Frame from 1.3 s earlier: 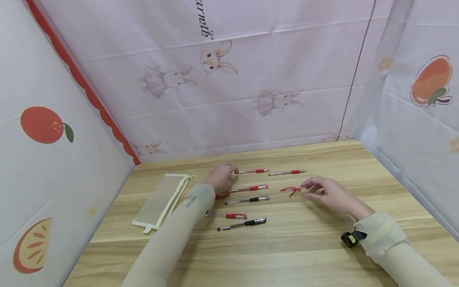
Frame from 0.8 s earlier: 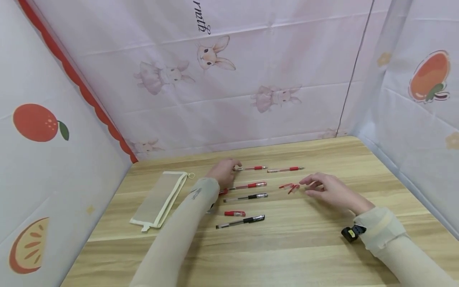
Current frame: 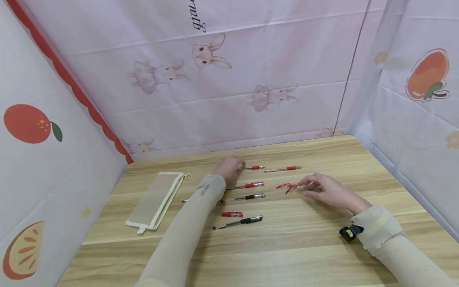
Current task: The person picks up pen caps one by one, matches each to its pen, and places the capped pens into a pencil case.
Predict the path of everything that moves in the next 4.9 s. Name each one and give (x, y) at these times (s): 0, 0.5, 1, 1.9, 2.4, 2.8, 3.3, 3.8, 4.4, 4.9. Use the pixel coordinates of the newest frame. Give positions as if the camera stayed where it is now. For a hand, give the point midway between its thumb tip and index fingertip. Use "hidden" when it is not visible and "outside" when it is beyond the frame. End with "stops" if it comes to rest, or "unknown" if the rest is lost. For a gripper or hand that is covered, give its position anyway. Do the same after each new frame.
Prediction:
red gel pen: (249, 168) (250, 168) (246, 169) (241, 171) (236, 176) (232, 181) (227, 184) (225, 185) (232, 189) (241, 194)
red pen cap: (290, 189) (290, 189) (290, 189) (290, 189) (290, 188) (289, 188) (288, 188) (288, 188) (287, 185) (273, 187)
left hand: (237, 169) (239, 170) (237, 171) (231, 174) (225, 179) (219, 184) (212, 188) (210, 189) (218, 192) (225, 197)
right hand: (297, 189) (298, 190) (297, 189) (295, 188) (290, 188) (290, 189) (290, 189) (292, 190) (290, 187) (275, 188)

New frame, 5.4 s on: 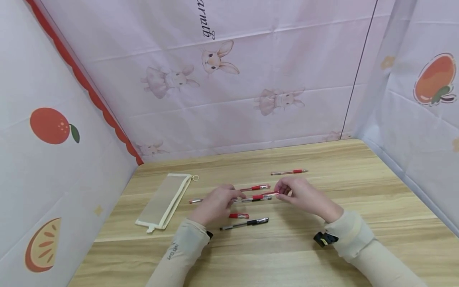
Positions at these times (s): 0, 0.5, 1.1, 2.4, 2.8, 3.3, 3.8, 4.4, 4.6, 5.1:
red gel pen: (250, 199) (250, 198) (253, 195) (256, 191) (244, 188) (229, 183) (221, 181) stops
red pen cap: (270, 194) (267, 195) (268, 194) (268, 193) (262, 186) (245, 181) (235, 176) (231, 181) stops
left hand: (236, 200) (237, 200) (242, 197) (242, 197) (234, 188) (220, 183) (212, 183) (208, 184) stops
right hand: (273, 195) (268, 194) (268, 195) (267, 194) (268, 189) (278, 192) (287, 193) (295, 194) stops

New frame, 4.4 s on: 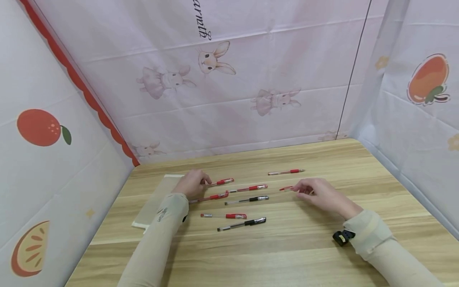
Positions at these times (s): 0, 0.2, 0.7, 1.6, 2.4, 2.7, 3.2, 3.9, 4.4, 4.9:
left hand: (205, 185) (206, 185) (205, 187) (206, 186) (228, 177) (245, 174) (263, 171) (271, 173) stops
right hand: (292, 193) (293, 193) (294, 195) (296, 195) (300, 192) (304, 192) (308, 193) (314, 193) (316, 193) (318, 192)

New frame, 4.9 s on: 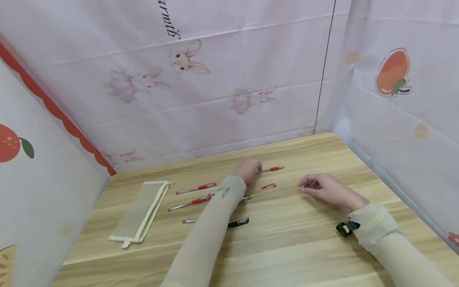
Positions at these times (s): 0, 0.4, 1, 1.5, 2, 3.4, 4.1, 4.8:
red gel pen: (268, 171) (259, 167) (239, 168) (220, 175) (210, 182) (209, 194) (215, 196) (219, 199)
red pen cap: (269, 187) (269, 187) (269, 187) (269, 187) (267, 187) (258, 184) (245, 187) (242, 193)
left hand: (254, 173) (246, 171) (225, 172) (206, 179) (196, 186) (192, 200) (197, 201) (203, 202)
right hand: (297, 189) (294, 187) (283, 185) (273, 187) (267, 188) (257, 187) (245, 191) (240, 194)

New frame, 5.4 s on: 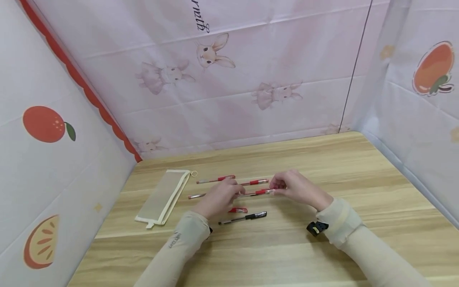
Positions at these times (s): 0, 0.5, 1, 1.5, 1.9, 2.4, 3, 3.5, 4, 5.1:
red gel pen: (255, 194) (264, 194) (270, 197) (274, 198) (276, 199) (278, 199) (269, 197) stops
red pen cap: (271, 191) (277, 195) (283, 197) (286, 198) stops
cream mesh pencil case: (163, 197) (163, 197) (163, 197) (163, 197) (163, 197) (163, 197) (163, 197) (163, 197) (163, 197) (168, 186)
left hand: (237, 196) (244, 198) (249, 200) (253, 202) (255, 203) (256, 202) (249, 199) (207, 188) (172, 191) (169, 194)
right hand: (268, 192) (275, 195) (280, 198) (284, 195) (286, 194) (289, 193) (289, 191) (270, 182) (245, 173) (218, 179)

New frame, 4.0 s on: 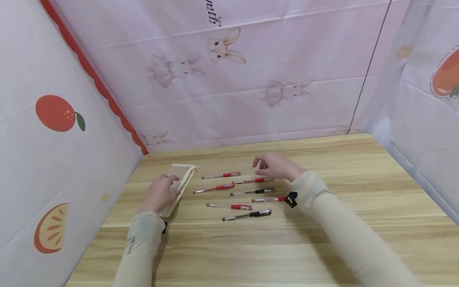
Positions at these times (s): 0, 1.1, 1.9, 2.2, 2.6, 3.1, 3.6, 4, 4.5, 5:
red gel pen: (221, 175) (219, 175) (219, 175) (223, 168) (224, 166) (215, 165) (205, 168) (198, 171) (192, 175) (188, 181)
red pen cap: (236, 174) hidden hidden hidden hidden (221, 176) (209, 179) (200, 182) (193, 189) (187, 191)
right hand: (251, 171) (224, 176) (225, 179) (224, 173) (224, 170) (214, 168) (202, 169) (194, 172) (187, 177) (182, 179)

